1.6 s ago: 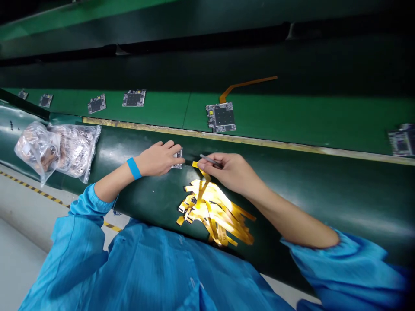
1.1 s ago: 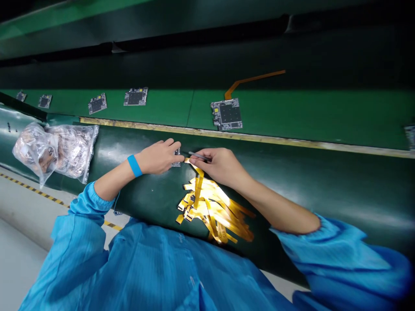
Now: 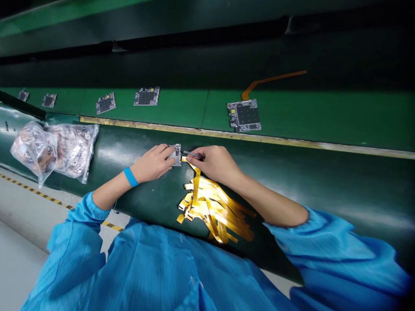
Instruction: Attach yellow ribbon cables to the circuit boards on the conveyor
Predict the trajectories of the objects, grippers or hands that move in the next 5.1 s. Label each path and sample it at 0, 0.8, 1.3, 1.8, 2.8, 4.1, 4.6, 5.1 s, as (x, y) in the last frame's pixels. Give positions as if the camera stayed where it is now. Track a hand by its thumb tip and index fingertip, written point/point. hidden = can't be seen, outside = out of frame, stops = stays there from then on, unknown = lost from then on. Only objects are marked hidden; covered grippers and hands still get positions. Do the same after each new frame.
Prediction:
gray circuit board: (169, 155) (164, 154) (162, 153) (160, 153) (231, 73) stops
gray circuit board: (147, 96) (147, 96) (147, 96) (147, 96) (147, 96) (175, 92) (181, 89) (186, 91)
yellow ribbon cable: (197, 175) (192, 175) (189, 175) (187, 177) (250, 89) stops
metal tweezers: (193, 155) (190, 153) (187, 156) (182, 158) (212, 129) (206, 102) (198, 94) (198, 97)
left hand: (171, 167)/(170, 162) (172, 183)/(176, 161) (171, 183)/(175, 160) (170, 183)/(174, 160) (161, 145)/(163, 132) (166, 104)/(173, 99) (177, 98)/(178, 102) (177, 105)/(182, 106)
right hand: (188, 158)/(186, 161) (183, 157)/(183, 161) (180, 159)/(179, 155) (179, 158)/(179, 158) (212, 132)/(208, 131) (191, 107)/(195, 114) (191, 98)/(191, 101) (193, 99)/(193, 102)

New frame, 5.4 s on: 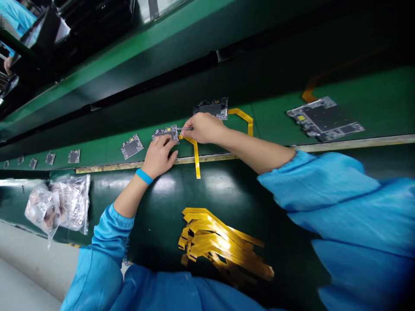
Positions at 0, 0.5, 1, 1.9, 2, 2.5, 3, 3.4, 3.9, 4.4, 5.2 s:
gray circuit board: (166, 136) (167, 135) (169, 135) (179, 136) stops
gray circuit board: (132, 147) (132, 147) (132, 147) (132, 147) (132, 147) (145, 145) (138, 143) (148, 141) (153, 140) (156, 139) (160, 138)
yellow ribbon cable: (196, 146) (197, 146) (204, 150) (198, 149) stops
yellow ribbon cable: hidden hidden hidden hidden hidden (191, 201) (183, 161) (176, 150) (180, 150) (183, 149) (188, 147)
metal tweezers: (186, 129) (188, 129) (192, 129) (187, 207) (186, 209) (187, 182) (182, 144) (174, 134) (178, 135) (182, 133) (186, 132)
left hand: (174, 151)/(177, 143) (191, 153)/(184, 138) (200, 151)/(187, 136) (168, 157)/(166, 151) (164, 157)/(163, 152) (156, 147)/(154, 138) (141, 148)/(145, 139) (156, 142)/(157, 142) (157, 147)/(160, 145) (159, 148)/(162, 147) (163, 149)/(166, 147)
right hand: (182, 133)/(183, 134) (184, 132)/(186, 134) (186, 130)/(187, 131) (185, 209)/(184, 210) (186, 212)/(185, 213) (174, 187)/(179, 191) (169, 149)/(177, 152) (168, 139)/(169, 140) (173, 139)/(171, 139) (172, 139)/(175, 138) (180, 136)/(179, 137)

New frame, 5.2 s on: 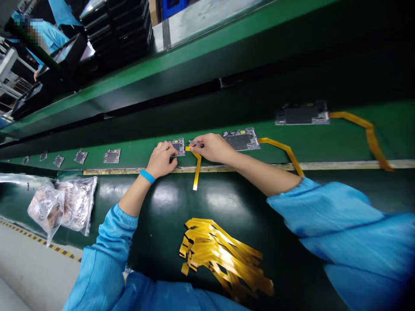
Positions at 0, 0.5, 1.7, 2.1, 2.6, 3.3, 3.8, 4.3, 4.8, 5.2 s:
gray circuit board: (173, 147) (179, 146) (187, 147) (192, 146) (199, 145) (206, 145) (211, 151) stops
gray circuit board: (112, 156) (112, 156) (112, 156) (112, 156) (112, 156) (112, 156) (112, 156) (112, 156) (146, 156) (148, 155)
yellow ribbon cable: (199, 159) (207, 157) (215, 157) (224, 156) (235, 158) (244, 159) (252, 160) stops
yellow ribbon cable: hidden hidden hidden hidden hidden hidden hidden hidden (211, 217) (197, 181)
metal tweezers: (196, 144) (202, 141) (214, 140) (222, 139) (225, 141) (226, 167) (226, 193) (202, 219) (201, 201) (192, 165)
left hand: (173, 159)/(176, 157) (187, 163)/(188, 152) (209, 167)/(204, 150) (217, 167)/(208, 149) (226, 166)/(214, 147) (234, 164)/(221, 146) (202, 170)/(202, 160) (175, 174)/(176, 169) (158, 157)/(157, 158) (161, 154)/(160, 153)
right hand: (190, 148)/(190, 149) (195, 146)/(195, 149) (203, 146)/(205, 148) (209, 139)/(215, 148) (218, 144)/(219, 145) (224, 140)/(226, 141) (212, 194)/(213, 196) (196, 223)/(200, 223) (186, 207)/(191, 210) (178, 171)/(188, 175)

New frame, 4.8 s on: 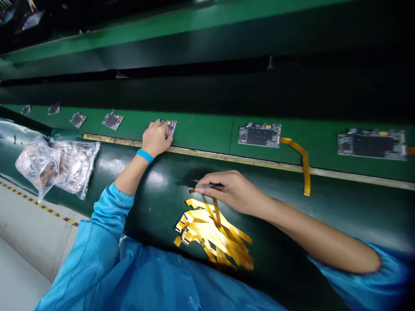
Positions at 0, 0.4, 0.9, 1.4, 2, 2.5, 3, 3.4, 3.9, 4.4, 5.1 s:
gray circuit board: (165, 129) (167, 128) (168, 129) (177, 130) (186, 130) (193, 130) (196, 131) (201, 131) (207, 133) (211, 139) (211, 139)
gray circuit board: (113, 121) (113, 121) (113, 121) (113, 121) (113, 121) (113, 121) (113, 121) (113, 121) (113, 121) (113, 121) (144, 130)
yellow ribbon cable: (215, 202) (209, 166) (187, 146) (197, 147) (208, 149) (213, 148) (218, 149) (226, 153) (237, 158) (252, 157) (252, 157)
metal tweezers: (209, 186) (210, 149) (191, 130) (199, 130) (206, 131) (210, 131) (215, 132) (217, 134) (233, 136) (190, 196) (194, 201)
left hand: (168, 135)/(167, 135) (172, 132)/(170, 131) (167, 136)/(169, 138) (173, 138)/(176, 140) (177, 141)/(182, 140) (191, 150)/(196, 140) (208, 153)/(205, 139) (214, 154)/(209, 139) (216, 156)/(217, 144) (172, 141)/(175, 137) (149, 137)/(161, 124)
right hand: (194, 189)/(194, 193) (194, 152)/(198, 159) (180, 134)/(182, 134) (189, 133)/(191, 136) (197, 134)/(197, 137) (203, 134)/(203, 138) (208, 134)/(208, 137) (211, 134)/(208, 134) (220, 140)/(222, 139) (191, 198)/(186, 199) (191, 201)/(192, 204)

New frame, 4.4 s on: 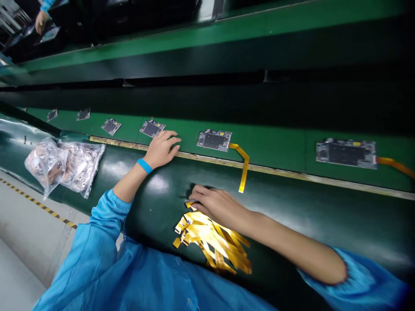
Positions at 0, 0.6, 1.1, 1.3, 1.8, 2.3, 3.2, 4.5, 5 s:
gray circuit board: (152, 129) (153, 132) (150, 134) (152, 131) (171, 124) (193, 123) (209, 125) (214, 126) (222, 128)
yellow ribbon cable: hidden hidden (174, 204) (168, 176) (204, 144) (212, 142) (222, 145) (233, 148) (239, 152)
metal tweezers: (193, 200) (197, 205) (205, 192) (201, 168) (198, 135) (196, 134) (203, 134) (213, 134) (218, 149)
left hand: (176, 146)/(179, 142) (154, 141)/(166, 129) (160, 139)/(167, 132) (161, 136)/(163, 136) (174, 136)/(170, 132) (174, 132)/(173, 135) (181, 139)/(183, 137) (204, 157)/(203, 141) (210, 157)/(208, 142)
right hand: (194, 202)/(189, 203) (194, 205)/(195, 209) (191, 195)/(197, 201) (187, 170)/(195, 179) (188, 137)/(191, 143) (190, 136)/(189, 137) (197, 137)/(196, 140) (209, 131)/(207, 140) (212, 136)/(212, 140)

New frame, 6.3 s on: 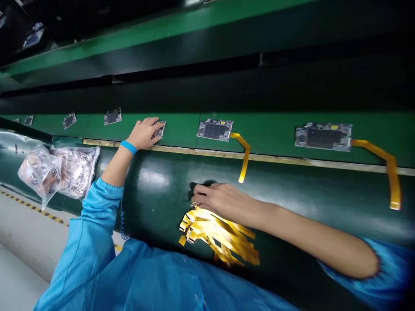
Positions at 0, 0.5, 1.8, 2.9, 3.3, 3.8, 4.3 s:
gray circuit board: (154, 130) (155, 129) (179, 129) (182, 128) (184, 129) (188, 129) (194, 130)
yellow ribbon cable: hidden (213, 209) (202, 150) (202, 145) (205, 144) (213, 150) (221, 149)
metal tweezers: (198, 202) (199, 195) (205, 132) (202, 129) (204, 129) (207, 131) (217, 133)
left hand: (157, 138)/(164, 124) (175, 155)/(177, 153) (179, 134)/(178, 136) (181, 146)/(185, 139) (198, 151)/(196, 136) (205, 152)/(200, 136) (207, 151)/(205, 136)
right hand: (198, 201)/(197, 205) (196, 196)/(198, 200) (195, 135)/(195, 137) (195, 132)/(194, 134) (198, 132)/(197, 133) (201, 130)/(200, 132) (212, 130)/(211, 133)

